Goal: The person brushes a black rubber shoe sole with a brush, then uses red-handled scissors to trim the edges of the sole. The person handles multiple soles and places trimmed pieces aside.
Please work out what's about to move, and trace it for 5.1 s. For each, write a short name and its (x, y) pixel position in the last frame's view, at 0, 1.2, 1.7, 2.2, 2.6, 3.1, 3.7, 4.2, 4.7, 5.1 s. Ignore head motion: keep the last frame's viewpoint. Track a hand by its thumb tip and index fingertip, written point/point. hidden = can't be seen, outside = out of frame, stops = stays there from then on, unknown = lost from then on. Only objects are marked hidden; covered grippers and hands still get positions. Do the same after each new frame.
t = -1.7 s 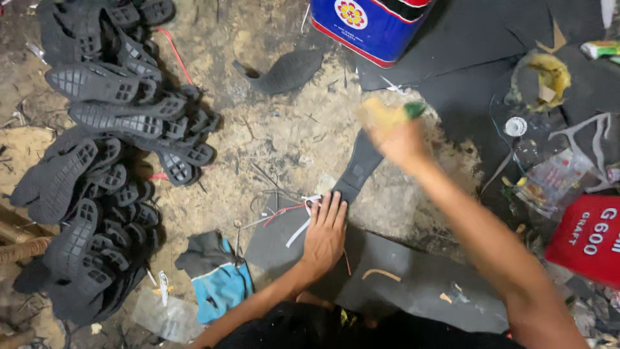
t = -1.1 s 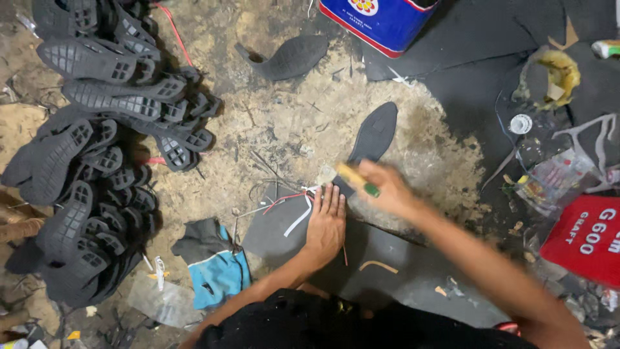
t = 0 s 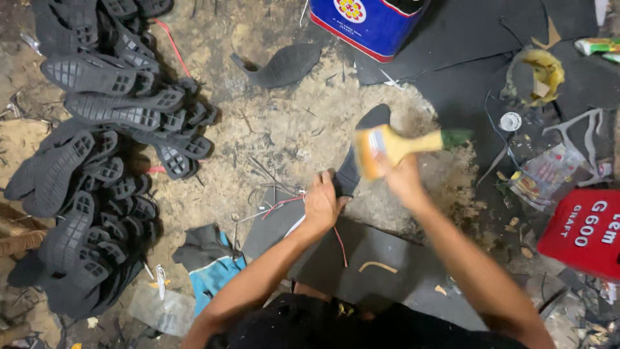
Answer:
wide wooden brush with green-tipped handle: (399, 146) (459, 200) (445, 193) (438, 190) (447, 195) (424, 185) (361, 171) (405, 150) (445, 109) (473, 187)
black rubber shoe sole: (355, 155) (354, 187) (196, 97) (91, 108) stops
black rubber shoe sole: (278, 69) (278, 69) (278, 69) (278, 69) (354, 96) (386, 154) (389, 151) (380, 158) (383, 156) (394, 159)
left hand: (346, 198)/(332, 177) (357, 189)/(357, 176) (175, 96)/(153, 90) (236, 83)/(229, 50) (352, 102)/(348, 91) (353, 205)/(360, 180) (350, 214)/(357, 190) (350, 214)/(357, 189) (352, 208)/(357, 187) (402, 150)/(390, 138)
right hand: (374, 151)/(377, 139) (411, 192)/(416, 169) (414, 193)/(415, 189) (407, 191)/(409, 190) (421, 194)/(424, 194) (398, 186)/(402, 180) (370, 161)/(374, 152) (400, 148)/(394, 134) (426, 117)/(430, 115) (449, 173)/(464, 163)

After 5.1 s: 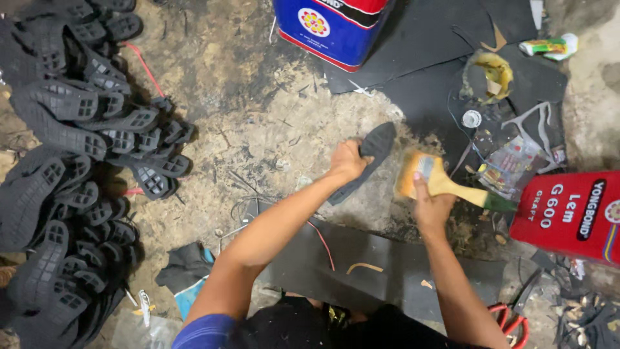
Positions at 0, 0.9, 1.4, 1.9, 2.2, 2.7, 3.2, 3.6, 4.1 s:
wide wooden brush with green-tipped handle: (441, 183) (393, 129) (411, 113) (440, 169) (463, 160) (452, 157) (347, 158) (394, 141) (396, 155)
black rubber shoe sole: (366, 162) (348, 172) (349, 172) (302, 149) outside (343, 172) (318, 195) (347, 156) (343, 154)
left hand: (374, 154)/(362, 143) (326, 226)/(327, 203) (326, 220)/(327, 202) (265, 149)/(261, 160) (62, 203)/(9, 209) (323, 197)/(333, 183) (307, 211)/(310, 204) (334, 197)/(329, 165) (331, 207)/(323, 185)
right hand: (418, 172)/(430, 161) (380, 137)/(385, 133) (391, 117)/(402, 116) (418, 159)/(428, 155) (440, 153)/(453, 145) (429, 149)/(441, 140) (346, 157)/(355, 149) (369, 145)/(374, 140) (370, 153)/(377, 145)

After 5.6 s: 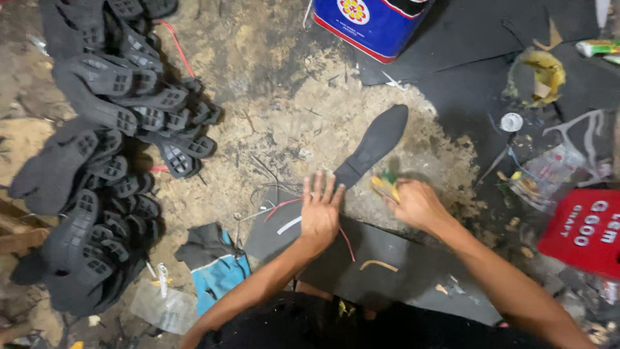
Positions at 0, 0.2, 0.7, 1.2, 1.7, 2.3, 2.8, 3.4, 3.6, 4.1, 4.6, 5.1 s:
wide wooden brush with green-tipped handle: (386, 187) (353, 181) (390, 130) (435, 159) (427, 176) (445, 196) (438, 190) (418, 215) (419, 224) (422, 218) (370, 227) (383, 216)
black rubber shoe sole: (370, 148) (372, 146) (364, 154) (369, 148) (346, 161) (346, 162) (140, 66) (96, 77) stops
left hand: (333, 211)/(339, 184) (333, 210)/(337, 185) (333, 211)/(336, 185) (352, 187)/(341, 169) (347, 164)/(329, 138) (343, 171)/(328, 144) (118, 75)/(68, 43) (332, 242)/(338, 222) (346, 249)/(352, 233) (344, 239)/(353, 223) (359, 246)/(365, 219) (360, 237)/(363, 217)
right hand: (381, 198)/(380, 183) (358, 180)/(364, 173) (374, 138)/(381, 136) (410, 153)/(416, 145) (396, 170)/(404, 147) (393, 181)/(399, 164) (406, 189)/(407, 184) (397, 215)/(399, 209) (398, 223)/(399, 217) (401, 215)/(402, 207) (369, 239)/(370, 222) (377, 222)/(381, 207)

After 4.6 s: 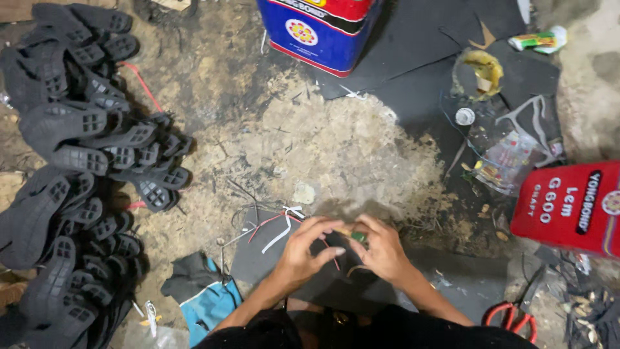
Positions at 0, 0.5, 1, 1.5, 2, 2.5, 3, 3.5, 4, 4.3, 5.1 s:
wide wooden brush with green-tipped handle: (349, 233) (359, 220) (382, 213) (373, 234) (371, 227) (406, 209) (402, 206) (407, 176) (445, 66) (407, 97) (385, 129)
left hand: (338, 252)/(340, 224) (337, 243)/(338, 223) (330, 244)/(334, 228) (353, 269)/(360, 244) (350, 263)/(364, 238) (338, 253)/(351, 238) (247, 241)/(250, 227) (211, 174)/(219, 156) unknown
right hand: (349, 244)/(348, 228) (354, 227)/(356, 211) (367, 214)/(370, 204) (357, 224)/(359, 208) (362, 209)/(362, 194) (391, 204)/(394, 199) (405, 198)/(401, 196) (408, 168)/(408, 161) (423, 68)/(461, 46) (396, 70)/(436, 76) (374, 161)/(412, 149)

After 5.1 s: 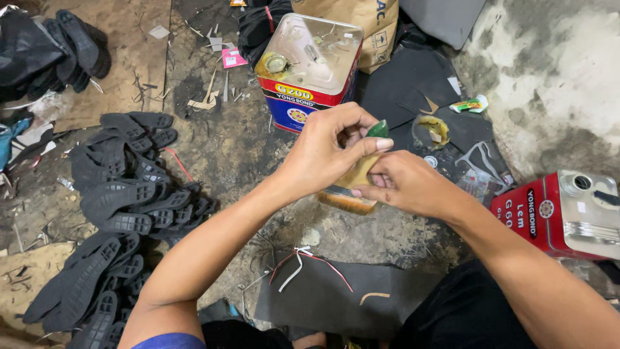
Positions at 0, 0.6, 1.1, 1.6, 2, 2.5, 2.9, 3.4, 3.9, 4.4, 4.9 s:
wide wooden brush with green-tipped handle: (357, 173) (417, 102) (390, 109) (407, 97) (401, 105) (366, 128) (417, 94) (437, 84) (428, 91) (440, 93) (420, 111)
left hand: (386, 145)/(373, 133) (285, 81)/(326, 85) (306, 94)/(357, 104) (320, 98)/(360, 106) (349, 124)/(365, 121) (338, 107)/(362, 109) (330, 101)/(370, 109) (351, 156)/(372, 124) (345, 158)/(372, 127) (354, 158)/(383, 125) (345, 107)/(360, 87)
right hand: (356, 195)/(380, 186) (397, 122)/(401, 122) (386, 113)/(396, 108) (388, 110)/(396, 112) (388, 118)/(393, 114) (359, 133)/(364, 122) (401, 107)/(409, 107) (412, 105)/(416, 99) (413, 102)/(423, 100) (429, 103)/(435, 100) (408, 127)/(426, 126)

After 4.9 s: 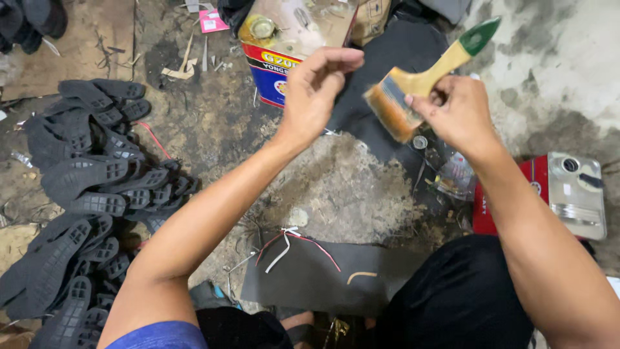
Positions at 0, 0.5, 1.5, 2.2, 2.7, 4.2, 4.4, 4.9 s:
wide wooden brush with green-tipped handle: (420, 86) (345, 142) (264, 191) (236, 247) hidden (205, 283) stops
left hand: (343, 78)/(360, 55) (360, 126)/(361, 110) (252, 181)/(251, 176) (211, 271)/(202, 263) (213, 107)/(196, 80) (61, 253)/(36, 244) (27, 303)/outside outside
right hand: (406, 103)/(425, 102) (348, 158)/(356, 138) (290, 178)/(287, 161) (303, 188)/(294, 169) (295, 159)/(285, 136) (104, 255)/(102, 244) (51, 292)/(70, 284) outside

